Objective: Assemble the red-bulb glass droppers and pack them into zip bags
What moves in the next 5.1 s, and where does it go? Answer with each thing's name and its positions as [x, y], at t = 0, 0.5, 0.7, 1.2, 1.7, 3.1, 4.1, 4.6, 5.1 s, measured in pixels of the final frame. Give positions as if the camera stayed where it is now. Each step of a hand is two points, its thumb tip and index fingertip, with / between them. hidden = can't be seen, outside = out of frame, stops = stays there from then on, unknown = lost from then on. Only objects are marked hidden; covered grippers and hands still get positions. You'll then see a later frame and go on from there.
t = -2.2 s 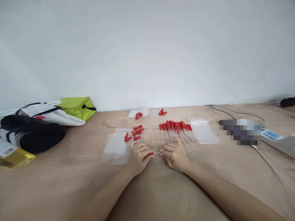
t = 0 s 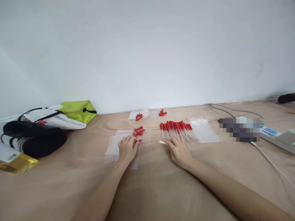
red rubber bulb: [138, 141] [152, 149] [153, 150] [152, 149] [152, 152] [158, 134] hidden hidden hidden
glass dropper tube: [164, 143] [161, 149] [161, 149] [160, 148] [159, 152] [164, 140] hidden hidden hidden
red rubber bulb: hidden hidden hidden hidden hidden hidden [136, 144] [137, 141] [153, 155]
left hand: [138, 141]/[137, 141] [151, 150]/[155, 150] [152, 151]/[155, 151] [153, 150]/[155, 151] [154, 152]/[155, 155] [147, 148]/[144, 137] [138, 145]/[139, 141] [137, 143]/[141, 140] [157, 156]/[158, 156]
right hand: [172, 148]/[164, 143] [167, 150]/[163, 150] [166, 150]/[162, 149] [164, 152]/[158, 150] [164, 154]/[159, 154] [166, 142]/[163, 141] [152, 136]/[153, 132] [162, 138]/[160, 134] [172, 146]/[168, 146]

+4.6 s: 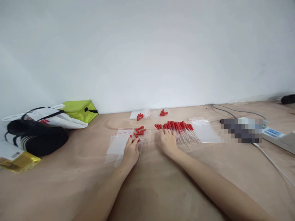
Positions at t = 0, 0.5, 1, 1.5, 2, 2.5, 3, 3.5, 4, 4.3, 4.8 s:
red rubber bulb: [137, 141] [154, 155] [152, 151] [153, 151] [154, 155] [155, 158] [158, 136] [163, 126] hidden hidden hidden
glass dropper tube: hidden [167, 145] [160, 149] [160, 150] [161, 154] [162, 156] [165, 142] hidden hidden hidden hidden
red rubber bulb: hidden [132, 138] [132, 138] [132, 138] [132, 138] [132, 138] [132, 138] [136, 140] [139, 142] [142, 142] [155, 145]
glass dropper tube: hidden hidden hidden hidden hidden hidden hidden hidden hidden [159, 136] [167, 143]
clear zip bag: [124, 159] [124, 159] [124, 159] [124, 159] [124, 159] [124, 159] [124, 159] [135, 158] [140, 157] [141, 157] [129, 156]
left hand: [137, 143]/[141, 140] [157, 156]/[159, 156] [155, 152]/[157, 148] [154, 152]/[156, 152] [156, 156]/[158, 157] [158, 158]/[158, 160] [145, 145]/[144, 138] [138, 144]/[138, 138] [138, 143]/[142, 140] [141, 142]/[144, 141] [154, 148]/[158, 143]
right hand: [163, 138]/[160, 134] [173, 146]/[169, 146] [167, 151]/[162, 151] [167, 153]/[161, 151] [168, 153]/[164, 156] [164, 155]/[163, 158] [165, 143]/[165, 145] [165, 131]/[165, 132] [154, 137]/[156, 134] [162, 137]/[162, 138] [174, 145]/[170, 146]

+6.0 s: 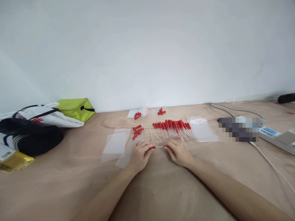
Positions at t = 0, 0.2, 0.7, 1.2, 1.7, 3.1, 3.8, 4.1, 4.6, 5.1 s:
red rubber bulb: [153, 147] [153, 150] [153, 150] [151, 152] [152, 155] hidden hidden hidden hidden hidden
glass dropper tube: [161, 146] [160, 149] [160, 149] [159, 151] [160, 154] hidden hidden hidden hidden hidden
red rubber bulb: hidden hidden hidden hidden hidden [145, 133] [150, 139] [151, 146] [149, 146] [151, 150]
glass dropper tube: hidden hidden hidden hidden hidden hidden [168, 139] [160, 143] [158, 144] [158, 148]
clear zip bag: [125, 156] [125, 156] [125, 156] [125, 156] [125, 156] [141, 162] [141, 169] [134, 165] stops
left hand: [154, 148]/[156, 148] [154, 150]/[156, 152] [153, 149]/[155, 152] [154, 152]/[155, 153] [156, 156]/[157, 157] [149, 134]/[148, 130] [151, 140]/[151, 139] [153, 148]/[153, 147] [152, 147]/[153, 146] [154, 149]/[155, 151]
right hand: [166, 147]/[163, 148] [166, 148]/[163, 149] [165, 150]/[163, 151] [164, 149]/[162, 154] [162, 152]/[160, 156] [161, 139]/[164, 141] [171, 140]/[169, 140] [167, 147]/[159, 144] [165, 147]/[158, 146] [168, 147]/[159, 148]

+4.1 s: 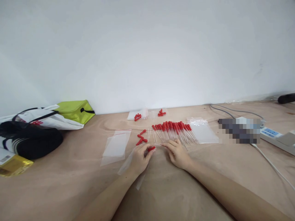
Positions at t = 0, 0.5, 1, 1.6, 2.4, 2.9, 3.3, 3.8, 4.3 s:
red rubber bulb: [151, 149] [150, 148] [152, 152] [152, 155] [173, 126] hidden hidden hidden hidden
glass dropper tube: [161, 145] [159, 147] [159, 150] [160, 153] hidden hidden hidden hidden hidden
red rubber bulb: [139, 142] [139, 142] [139, 142] [139, 142] hidden hidden [136, 141] [144, 147] [150, 149]
glass dropper tube: hidden hidden hidden hidden hidden hidden hidden [168, 142] [159, 148]
left hand: [154, 150]/[154, 149] [152, 149]/[153, 148] [154, 152]/[156, 153] [155, 155]/[156, 157] [146, 148]/[145, 139] [142, 143]/[144, 139] [137, 141]/[139, 136] [149, 147]/[147, 146] [152, 151]/[152, 148]
right hand: [167, 149]/[160, 146] [166, 149]/[159, 148] [169, 149]/[160, 150] [164, 152]/[161, 155] [172, 129]/[173, 128] [157, 137]/[159, 139] [157, 137]/[158, 139] [175, 146]/[167, 142] [168, 149]/[162, 148]

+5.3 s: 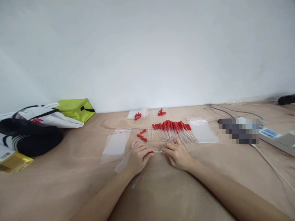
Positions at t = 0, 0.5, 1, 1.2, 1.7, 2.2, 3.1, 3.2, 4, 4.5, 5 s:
red rubber bulb: [151, 152] [152, 155] [153, 156] [153, 155] [150, 151] [163, 126] hidden hidden hidden hidden hidden
red rubber bulb: [145, 139] [145, 139] [145, 139] [145, 139] [145, 139] [145, 139] [145, 139] [145, 139] [143, 138] [149, 149] [150, 150]
left hand: [153, 152]/[154, 154] [154, 155]/[156, 156] [155, 157]/[156, 158] [155, 154]/[156, 156] [153, 151]/[156, 150] [145, 148]/[146, 142] [145, 148]/[147, 141] [145, 148]/[147, 141] [145, 140]/[148, 142] [150, 152]/[150, 154] [151, 152]/[154, 148]
right hand: [166, 152]/[161, 153] [166, 152]/[163, 154] [161, 155]/[161, 158] [160, 154]/[160, 156] [163, 151]/[161, 152] [163, 133]/[164, 133] [154, 132]/[154, 131] [155, 133]/[155, 132] [166, 150]/[165, 151] [165, 150]/[164, 151] [164, 151]/[162, 151]

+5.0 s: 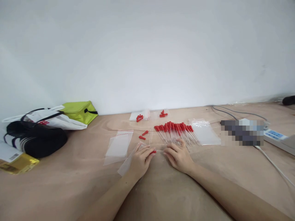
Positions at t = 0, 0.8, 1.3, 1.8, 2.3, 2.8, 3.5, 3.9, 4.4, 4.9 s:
red rubber bulb: [153, 152] [153, 156] [154, 159] [158, 140] [162, 127] hidden hidden hidden hidden hidden
glass dropper tube: [160, 151] [160, 155] [161, 158] [164, 146] hidden hidden hidden hidden hidden hidden
red rubber bulb: [142, 138] [142, 138] [142, 138] [142, 138] [142, 138] [142, 138] [143, 136] [153, 150] [152, 151] [152, 153]
glass dropper tube: hidden hidden hidden hidden hidden hidden [167, 141] [165, 149] [162, 151] [161, 153]
left hand: [153, 153]/[157, 150] [155, 155]/[157, 158] [157, 159]/[158, 161] [150, 151]/[151, 142] [150, 153]/[153, 150] [150, 150]/[151, 153] [143, 137]/[145, 138] [153, 152]/[156, 151] [153, 152]/[155, 153] [155, 154]/[155, 156]
right hand: [167, 152]/[164, 153] [169, 153]/[162, 154] [164, 156]/[161, 159] [166, 146]/[165, 148] [163, 131]/[165, 133] [151, 135]/[155, 137] [173, 144]/[172, 146] [173, 150]/[171, 153] [171, 152]/[169, 154] [168, 153]/[163, 154]

